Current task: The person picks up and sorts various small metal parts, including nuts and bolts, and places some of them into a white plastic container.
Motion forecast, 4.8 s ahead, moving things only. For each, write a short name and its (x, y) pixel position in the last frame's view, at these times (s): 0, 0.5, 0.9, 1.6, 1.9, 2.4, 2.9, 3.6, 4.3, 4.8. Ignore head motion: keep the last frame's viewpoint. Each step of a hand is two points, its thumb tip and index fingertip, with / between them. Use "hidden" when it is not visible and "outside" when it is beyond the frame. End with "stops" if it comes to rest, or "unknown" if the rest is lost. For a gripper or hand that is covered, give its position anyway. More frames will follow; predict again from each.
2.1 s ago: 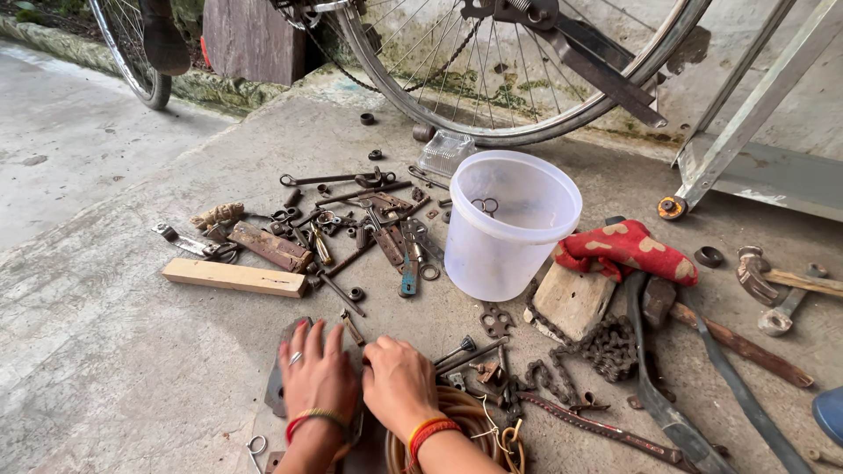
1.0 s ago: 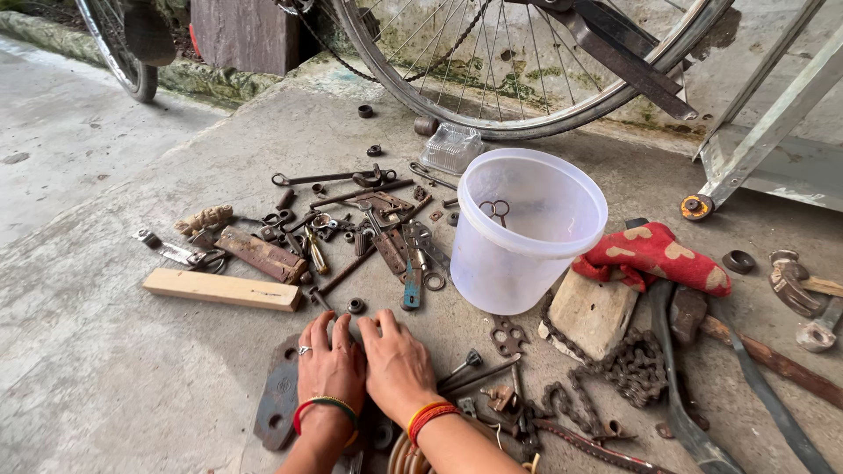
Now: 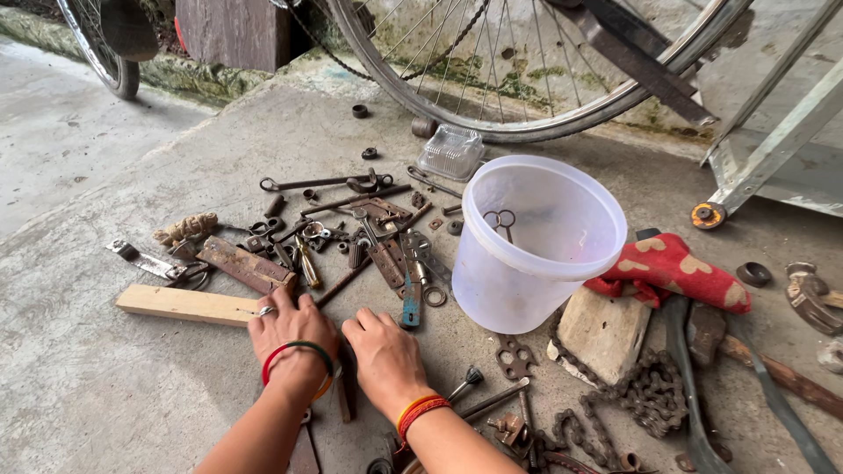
left hand: (321, 322)/(301, 301) (344, 361)/(327, 316) (373, 367)/(381, 359) (532, 207)/(535, 194) (560, 230)/(559, 218) (378, 289)/(377, 271) (303, 330)/(293, 292) (319, 323)/(305, 324) (515, 199)/(507, 197) (540, 199)/(533, 185)
right hand: (365, 343)/(353, 338) (378, 362)/(362, 350) (392, 376)/(387, 360) (561, 210)/(563, 186) (569, 237)/(572, 225) (425, 324)/(398, 294) (369, 383)/(359, 353) (361, 392)/(363, 363) (530, 224)/(527, 190) (554, 231)/(558, 186)

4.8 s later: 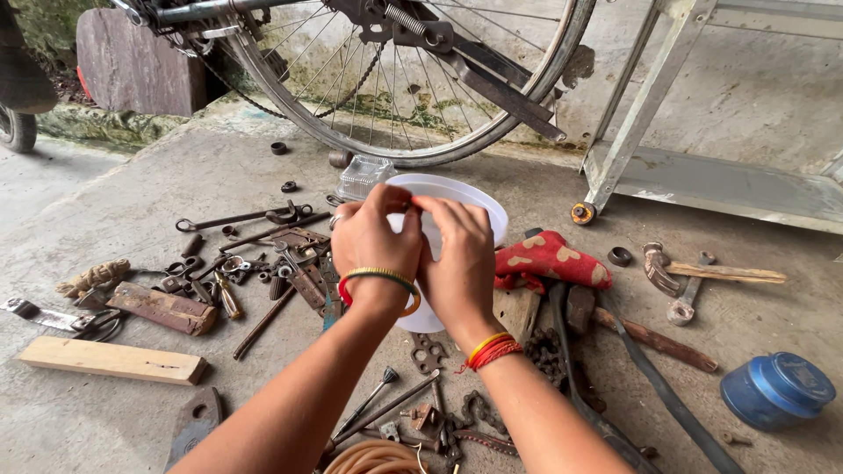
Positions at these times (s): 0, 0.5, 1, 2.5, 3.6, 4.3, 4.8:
left hand: (412, 211)/(407, 200) (344, 238)/(346, 220) (333, 351)/(312, 324) (379, 237)/(370, 219) (318, 343)/(316, 310) (324, 353)/(323, 316) (313, 371)/(318, 332)
right hand: (423, 236)/(419, 199) (401, 259)/(388, 237) (342, 381)/(342, 338) (398, 278)/(397, 230) (349, 358)/(338, 330) (360, 366)/(349, 364) (354, 371)/(344, 365)

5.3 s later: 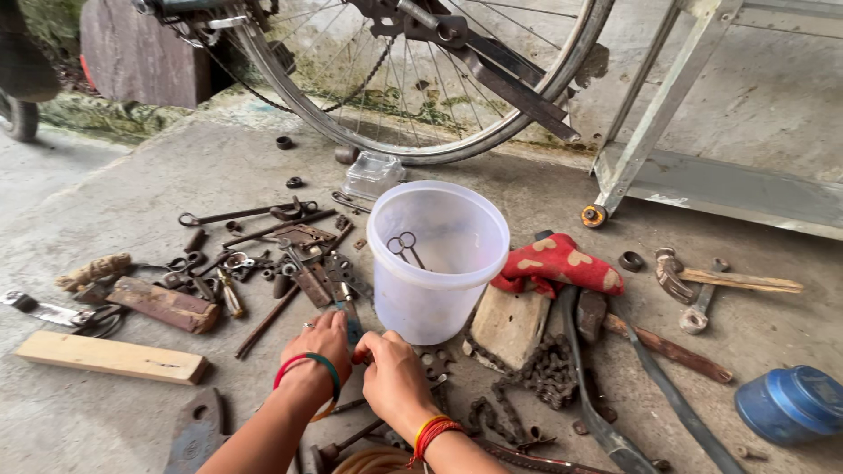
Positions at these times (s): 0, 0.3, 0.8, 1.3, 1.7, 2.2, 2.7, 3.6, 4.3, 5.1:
handful of rusty metal parts: hidden hidden hidden hidden hidden (276, 264) (275, 267) (300, 390) (284, 393) (430, 193)
left hand: (340, 352)/(340, 316) (328, 354)/(335, 331) (372, 223)/(365, 220) (423, 247)/(430, 232) (313, 250)/(314, 236) (269, 292)/(258, 261) (269, 284)/(275, 266) (286, 391)/(290, 375) (298, 395)/(297, 383) (448, 220)/(435, 205)
right hand: (376, 365)/(361, 359) (375, 354)/(361, 352) (388, 257)/(377, 250) (447, 249)/(438, 234) (351, 282)/(333, 269) (284, 303)/(271, 280) (288, 298)/(281, 263) (317, 382)/(303, 376) (302, 406)/(284, 371) (446, 204)/(432, 186)

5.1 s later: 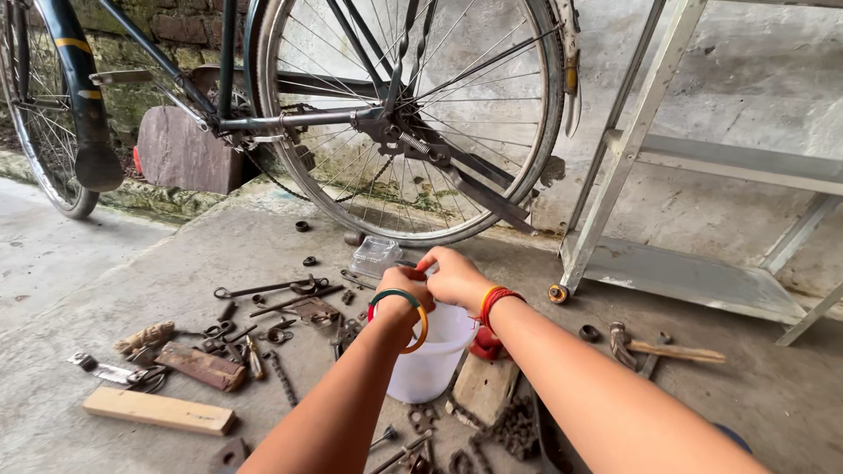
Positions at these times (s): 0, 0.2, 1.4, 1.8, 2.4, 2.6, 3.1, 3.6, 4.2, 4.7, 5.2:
handful of rusty metal parts: (419, 274) (422, 278) hidden (285, 434) (343, 288) (384, 291) (399, 303) hidden hidden hidden hidden
left hand: (433, 296)/(423, 283) (434, 299)/(422, 290) outside/(262, 458) (289, 437)/(273, 428) (347, 278)/(350, 271) (391, 282)/(394, 275) (401, 288)/(403, 291) (345, 276)/(346, 279) (266, 302)/(269, 301) (266, 340)/(264, 320) (259, 341)/(265, 334)
right hand: (432, 284)/(421, 269) (432, 292)/(422, 276) (286, 463)/(288, 448) (296, 457)/(292, 446) (349, 301)/(352, 278) (397, 305)/(389, 282) (409, 330)/(406, 308) (401, 338)/(397, 332) (274, 286)/(268, 285) (284, 335)/(277, 310) (283, 346)/(274, 330)

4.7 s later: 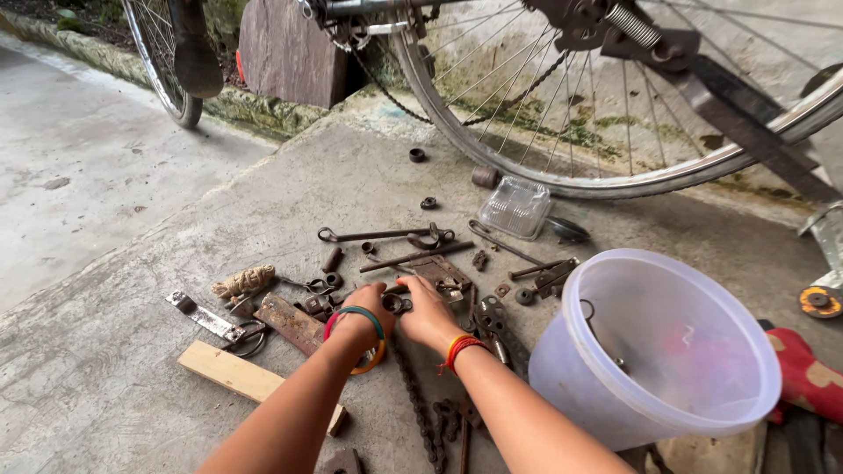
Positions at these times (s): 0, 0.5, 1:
handful of nuts and metal fittings: (395, 302) (395, 319) (410, 264)
left hand: (387, 315)/(383, 288) (381, 321)/(387, 311) (395, 274)/(400, 267)
right hand: (409, 315)/(400, 281) (409, 329)/(396, 306) (431, 257)/(418, 247)

